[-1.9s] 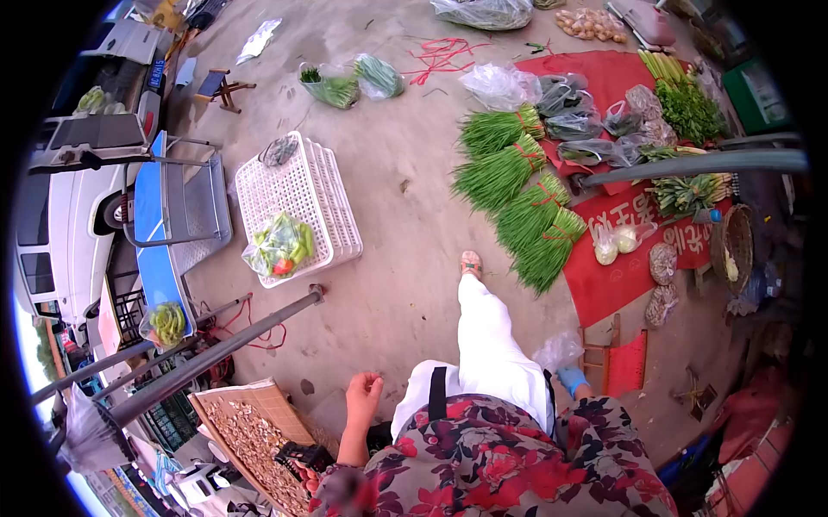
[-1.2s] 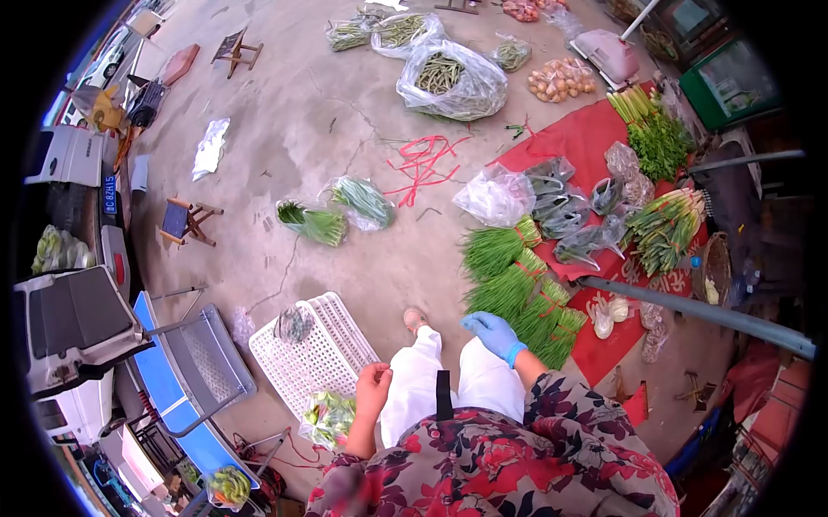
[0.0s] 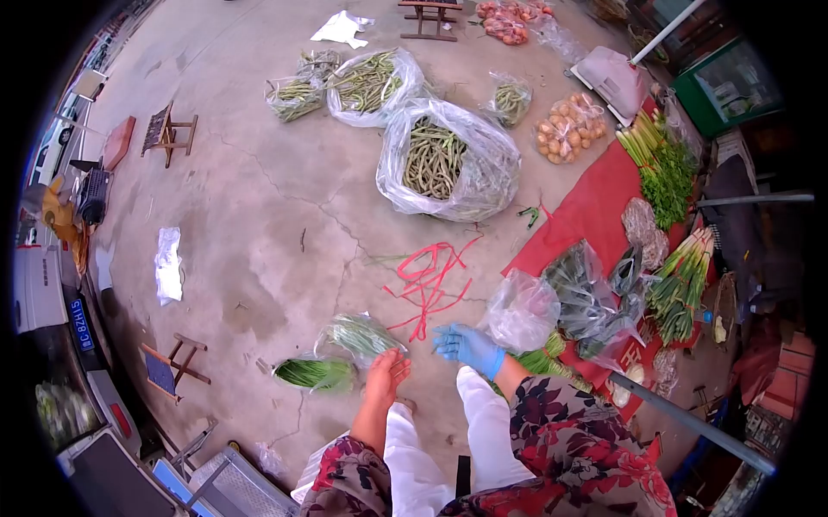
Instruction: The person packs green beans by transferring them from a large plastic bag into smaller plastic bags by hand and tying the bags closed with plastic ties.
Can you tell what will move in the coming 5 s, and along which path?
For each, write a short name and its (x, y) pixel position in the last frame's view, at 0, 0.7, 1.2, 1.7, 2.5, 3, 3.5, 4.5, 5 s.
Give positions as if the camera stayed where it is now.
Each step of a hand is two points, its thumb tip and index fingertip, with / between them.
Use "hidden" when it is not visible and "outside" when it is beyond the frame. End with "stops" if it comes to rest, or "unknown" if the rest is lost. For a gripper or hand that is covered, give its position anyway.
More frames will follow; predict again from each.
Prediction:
left hand: (392, 353)/(397, 350) (357, 369)/(363, 365) (305, 328)/(315, 325) (196, 106)/(203, 106) (259, 74)/(261, 78) (282, 95)/(277, 95) (264, 86)/(266, 86) (255, 88)/(262, 85) (257, 85)/(264, 84)
right hand: (454, 324)/(436, 331) (420, 352)/(402, 361) (432, 232)/(408, 244) (298, 78)/(287, 87) (310, 61)/(310, 66) (316, 84)/(323, 87) (316, 72)/(315, 76) (307, 72)/(308, 73) (311, 93)/(312, 94)

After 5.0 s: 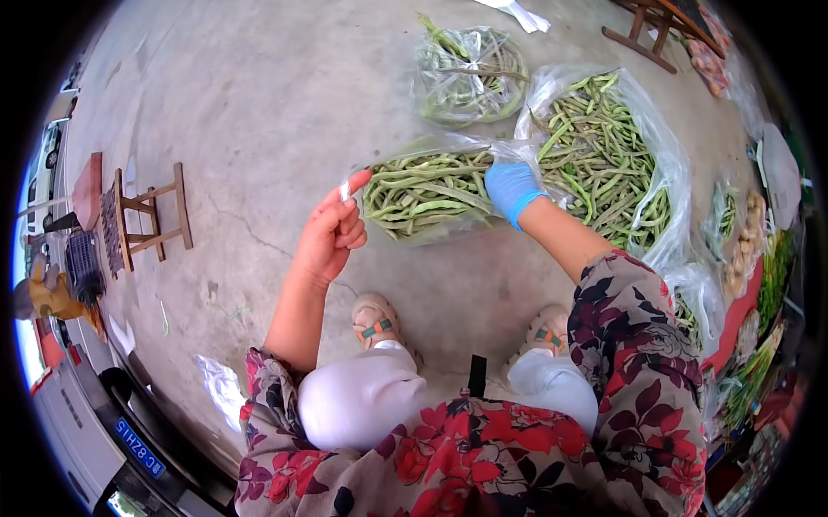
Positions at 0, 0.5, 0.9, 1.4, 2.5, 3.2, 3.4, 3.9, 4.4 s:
small clear bag of green beans: (427, 190) (430, 194) (418, 194) (431, 188) (463, 170) stops
large clear bag of green beans: (603, 162) (603, 162) (603, 162) (603, 162) (613, 166) (599, 178) (606, 179) (608, 184) (629, 194)
left hand: (352, 200)/(366, 177) (350, 203)/(366, 180) (348, 201)/(365, 179) (322, 192)/(337, 176) (552, 236)/(563, 214) (535, 232)/(529, 226) (565, 193)/(561, 180) (551, 125)/(559, 114) (553, 112)/(562, 94)
right hand: (497, 185)/(495, 182) (550, 178)/(549, 179) (469, 199)/(466, 193) (537, 150)/(529, 149) (601, 220)/(607, 194) (597, 132)/(607, 103) (603, 160)/(605, 138) (657, 126)/(651, 121) (702, 174)/(698, 169)

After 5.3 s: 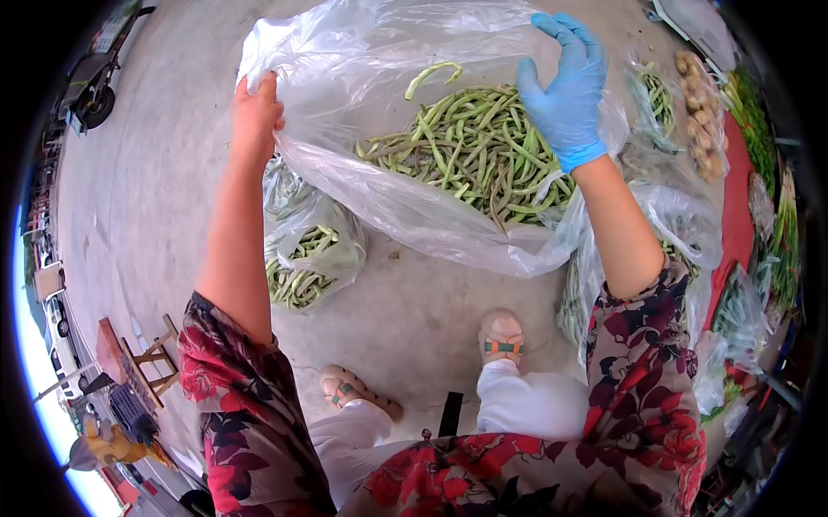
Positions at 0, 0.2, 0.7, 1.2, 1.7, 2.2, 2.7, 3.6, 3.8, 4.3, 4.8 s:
small clear bag of green beans: (308, 258) (308, 258) (308, 258) (308, 258) (308, 258) (308, 258) (301, 265) (273, 284) (270, 291) (279, 272) (294, 269)
large clear bag of green beans: (453, 145) (456, 140) (463, 150) (457, 151) (451, 154) (436, 162) (377, 189) stops
handful of green beans: hidden hidden hidden hidden (445, 185) (522, 116) (308, 124) (217, 264) (247, 284) (264, 264) hidden
left hand: (273, 76)/(273, 79) (285, 67)/(254, 61) (417, 277)/(423, 265) (417, 274)/(426, 269) (414, 268)/(420, 262) (331, 291)/(344, 272) (230, 291)/(202, 291) (204, 324)/(211, 293) (195, 320)/(205, 291) (199, 317)/(206, 287) (204, 320)/(209, 296)
right hand: (533, 62)/(535, 33) (459, 175)/(428, 144) (465, 193)/(414, 155) (466, 210)/(419, 178) (467, 199)/(451, 162) (508, 150)/(508, 106) (305, 191)/(307, 113) (245, 290)/(219, 256) (271, 305)/(252, 284) (263, 305)/(252, 273) (302, 222)/(308, 217)

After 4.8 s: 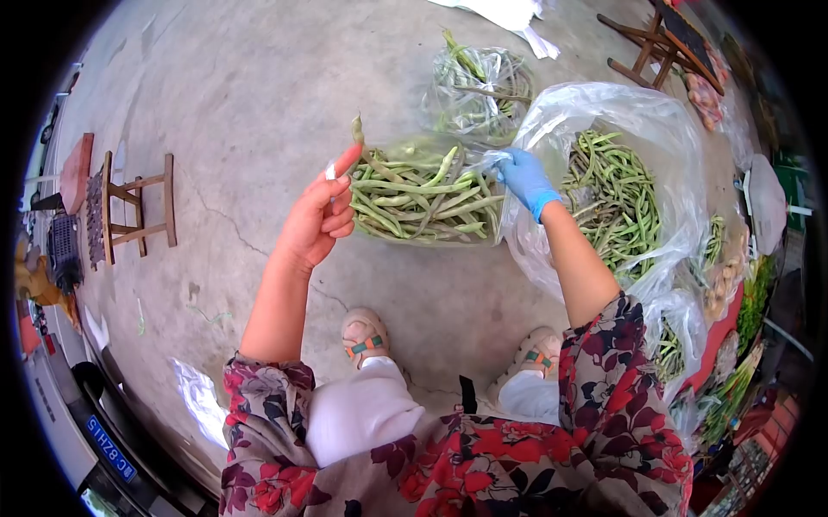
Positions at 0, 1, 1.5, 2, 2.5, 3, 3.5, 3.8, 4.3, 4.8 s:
small clear bag of green beans: (424, 193) (415, 195) (409, 195) (420, 197) (427, 199) (424, 200) (425, 197) (413, 180) (377, 179) (329, 182)
right hand: (494, 161)/(493, 160) (401, 189)/(400, 170) (430, 192)/(425, 171) (494, 200)/(485, 173) (525, 205)/(528, 198) (541, 186)/(553, 181) (509, 174)/(519, 167) (556, 117)/(519, 119) (477, 128)/(446, 122) (408, 190)/(387, 182)

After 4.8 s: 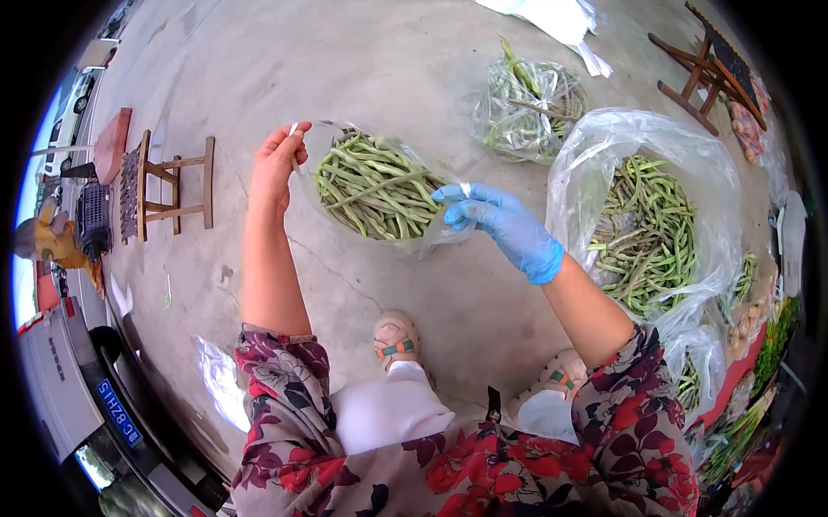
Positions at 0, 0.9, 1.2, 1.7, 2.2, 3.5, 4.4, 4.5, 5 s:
small clear bag of green beans: (378, 187) (443, 184) (458, 189) (454, 198) (443, 208) (438, 205) (435, 169) stops
large clear bag of green beans: (642, 222) (642, 222) (642, 222) (642, 222) (642, 222) (642, 222) (647, 242) (648, 247) (651, 235)
left hand: (300, 132)/(308, 130) (454, 205)/(450, 208) (443, 198)/(447, 204) (398, 191)/(403, 207) (405, 216)/(419, 203) (392, 220)/(386, 222) (584, 228)/(543, 211) (594, 223)/(574, 211) (593, 195)/(592, 195)
right hand: (462, 210)/(440, 198) (421, 241)/(421, 246) (436, 228)/(437, 236) (453, 215)/(458, 226) (474, 191)/(467, 202) (474, 222)/(482, 186) (706, 293)/(735, 301) (713, 287)/(736, 298) (719, 271)/(715, 267)

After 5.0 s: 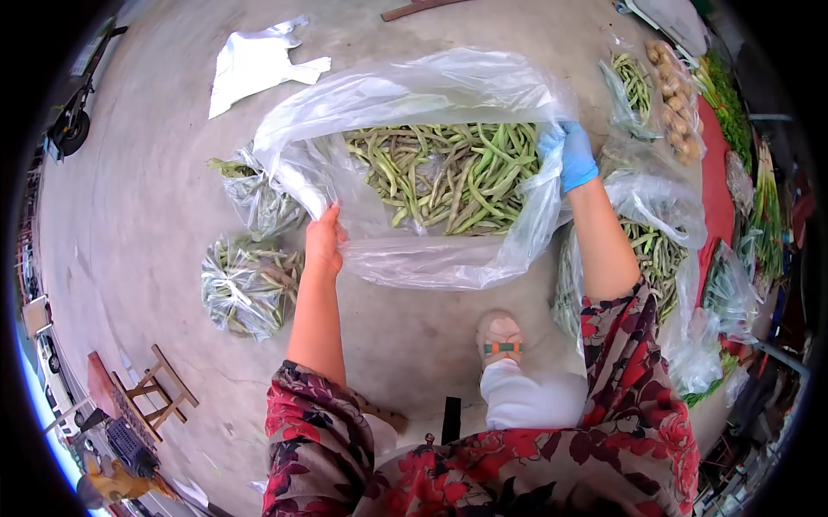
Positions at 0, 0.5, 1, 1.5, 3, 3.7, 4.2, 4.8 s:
large clear bag of green beans: (427, 171) (423, 189) (433, 187) (446, 176) (460, 145) stops
stack of white plastic bags: (259, 65) (259, 65) (259, 65) (259, 65) (259, 65) (257, 65) (314, 61) (338, 74)
left hand: (336, 204)/(339, 203) (327, 200)/(330, 198) (364, 215)/(310, 182) (438, 323)/(445, 287) (355, 195)/(380, 171) (317, 81)/(303, 67) (389, 95)/(398, 73) (371, 135)/(376, 126)
right hand: (558, 114)/(549, 115) (622, 100)/(607, 101) (597, 132)/(614, 102) (472, 124)/(460, 83) (495, 110)/(505, 89) (418, 122)/(429, 93) (435, 105)/(439, 90) (387, 101)/(387, 99)

